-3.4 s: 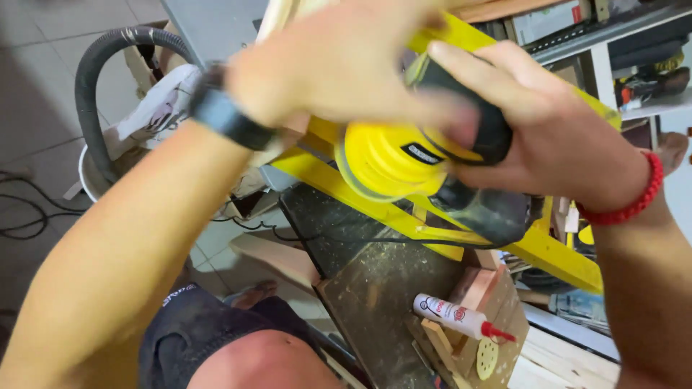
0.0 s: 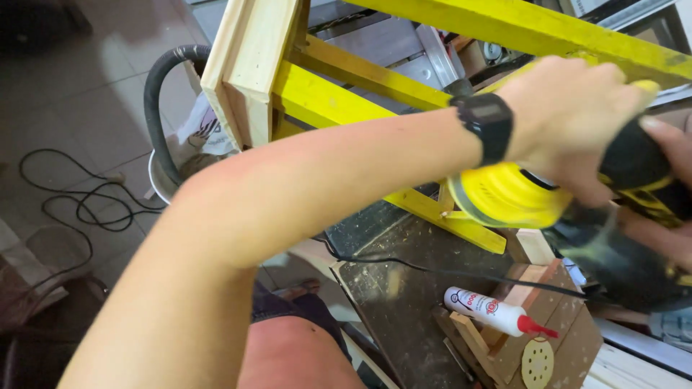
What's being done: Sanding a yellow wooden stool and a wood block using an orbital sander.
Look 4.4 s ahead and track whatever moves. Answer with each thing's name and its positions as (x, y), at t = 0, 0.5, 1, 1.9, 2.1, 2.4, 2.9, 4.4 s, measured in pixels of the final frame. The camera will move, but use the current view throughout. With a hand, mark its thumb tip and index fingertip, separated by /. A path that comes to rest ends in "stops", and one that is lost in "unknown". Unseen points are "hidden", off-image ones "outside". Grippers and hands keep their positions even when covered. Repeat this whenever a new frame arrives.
yellow and black orbital sander: (573, 194) (445, 119) (465, 122) (581, 188) (507, 148) (456, 123) (644, 223) (659, 223)
left hand: (606, 198)/(622, 113) (474, 147)/(472, 48) (477, 125)/(504, 42) (597, 193)/(616, 127) (501, 151)/(542, 76) (446, 124)/(484, 43) (657, 222)/(691, 160) (691, 234)/outside
right hand: (591, 204)/(601, 122) (486, 142)/(494, 41) (505, 139)/(501, 36) (611, 208)/(642, 116) (519, 164)/(548, 71) (481, 147)/(492, 47) (673, 247)/(691, 149) (684, 251)/outside

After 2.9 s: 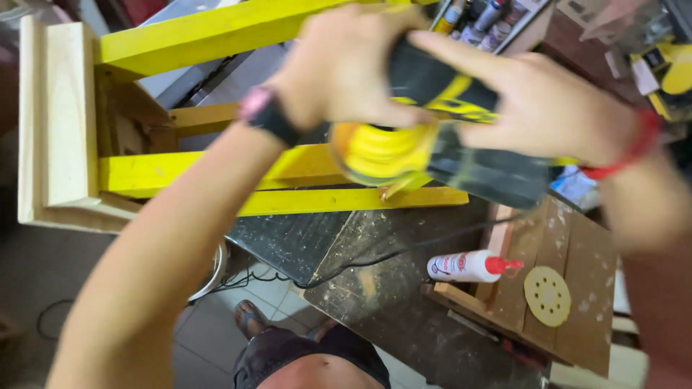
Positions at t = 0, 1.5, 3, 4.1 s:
yellow and black orbital sander: (427, 124) (434, 118) (450, 192) (354, 263)
left hand: (430, 118)/(421, 45) (445, 116)/(413, 40) (509, 210)/(506, 163) (315, 265)/(362, 271)
right hand: (468, 132)/(418, 35) (480, 131)/(449, 31) unknown

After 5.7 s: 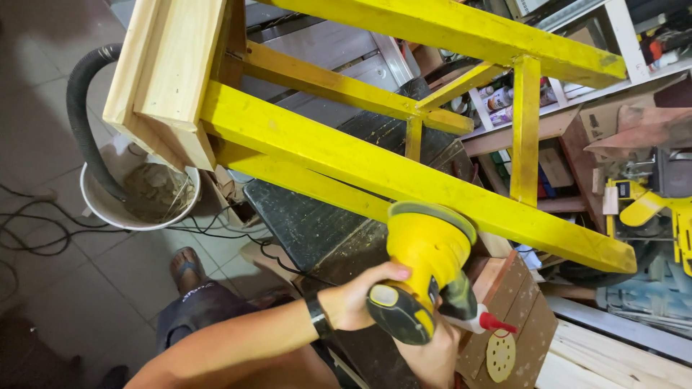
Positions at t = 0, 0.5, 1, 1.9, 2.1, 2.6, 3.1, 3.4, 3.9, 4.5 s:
yellow and black orbital sander: (419, 272) (416, 270) (415, 272) (386, 260) (380, 257) (364, 250) (359, 251) (406, 264) (427, 272) (389, 257)
left hand: (406, 272)/(436, 283) (401, 270)/(432, 283) (399, 269)/(433, 278) (364, 256)/(402, 272) (358, 254)/(397, 270) (338, 249)/(381, 262) (335, 247)/(378, 261) (389, 263)/(424, 275) (413, 272)/(445, 283) (370, 257)/(408, 271)
right hand: (395, 307)/(406, 317) (394, 310)/(410, 316) (393, 311)/(414, 308) (370, 304)/(388, 304) (368, 302)/(384, 306) (358, 297)/(371, 303) (354, 295)/(367, 296) (393, 304)/(406, 309) (406, 309)/(417, 318) (378, 302)/(395, 306)

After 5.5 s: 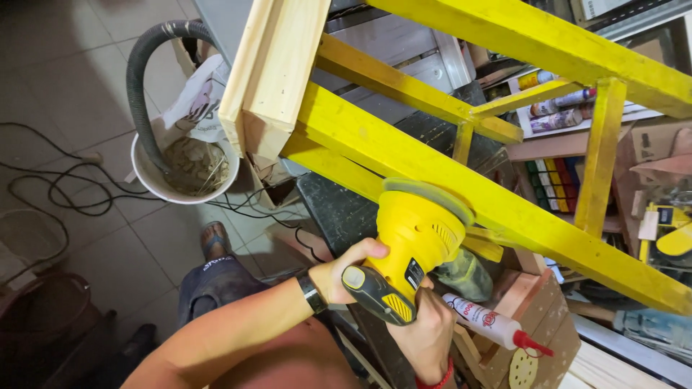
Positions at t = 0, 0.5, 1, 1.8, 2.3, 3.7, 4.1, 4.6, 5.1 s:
yellow and black orbital sander: (405, 251) (424, 261) (498, 301) (488, 294) (484, 295) (457, 284) (458, 284) (455, 283) (452, 281)
left hand: (388, 250)/(428, 267) (413, 260)/(450, 279) (498, 300)/(516, 316) (498, 299)/(515, 312) (500, 303)/(507, 314) (507, 308)/(494, 306) (506, 307)/(494, 308) (503, 306)/(492, 307) (497, 304)/(488, 305)
right hand: (394, 296)/(411, 304) (412, 304)/(427, 314) (456, 334)/(475, 336) (453, 332)/(473, 333) (442, 327)/(455, 327) (399, 305)/(410, 305) stops

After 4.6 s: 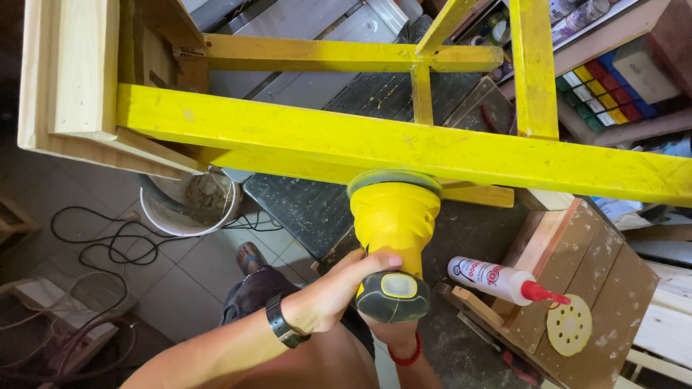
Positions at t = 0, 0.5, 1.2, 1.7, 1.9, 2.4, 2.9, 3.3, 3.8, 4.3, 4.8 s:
yellow and black orbital sander: (394, 243) (389, 242) (367, 239) (353, 236) (349, 238) (341, 239) (337, 237) (332, 236) (325, 234) (319, 233) (313, 233)
left hand: (398, 257)/(410, 260) (390, 255)/(404, 259) (356, 252)/(377, 255) (333, 250)/(354, 260) (328, 251)/(350, 262) (320, 250)/(342, 263) (313, 249)/(336, 259) (303, 247)/(328, 260) (291, 247)/(315, 256) (284, 247)/(310, 256) (279, 243)/(308, 253)
right hand: (364, 280)/(374, 278) (360, 280)/(370, 277) (345, 278)/(355, 275) (332, 280)/(342, 277) (330, 280)/(340, 277) (325, 282)/(335, 279) (321, 283)/(330, 280) (317, 283)/(326, 280) (311, 283)/(320, 280) (308, 282)/(316, 279) (303, 282)/(312, 279)

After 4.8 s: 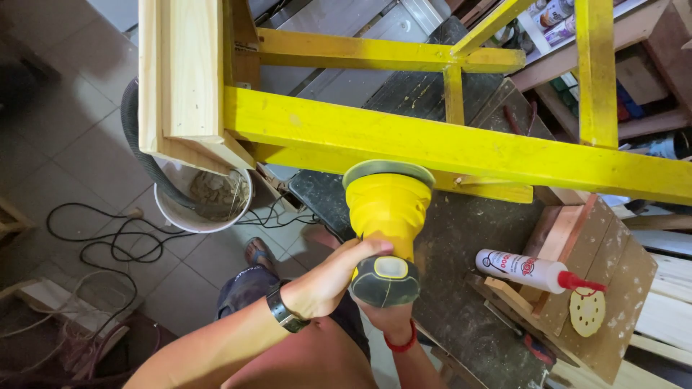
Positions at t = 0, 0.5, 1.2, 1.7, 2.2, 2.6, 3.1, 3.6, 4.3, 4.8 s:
yellow and black orbital sander: (387, 231) (386, 229) (372, 226) (364, 222) (361, 221) (355, 220) (344, 219) (343, 221) (365, 218) (366, 221)
left hand: (389, 243)/(403, 251) (402, 236)/(396, 245) (379, 234)/(378, 244) (367, 231)/(368, 241) (361, 232)/(362, 241) (352, 234)/(354, 241) (338, 231)/(343, 240) (339, 233)/(344, 240) (364, 235)/(365, 237) (369, 233)/(367, 239)
right hand: (362, 276)/(371, 274) (362, 276)/(371, 273) (353, 272)/(363, 269) (347, 271)/(356, 267) (343, 271)/(352, 267) (340, 269)/(349, 266) (335, 267)/(344, 264) (333, 267)/(343, 263) (344, 268)/(354, 264) (347, 268)/(357, 264)

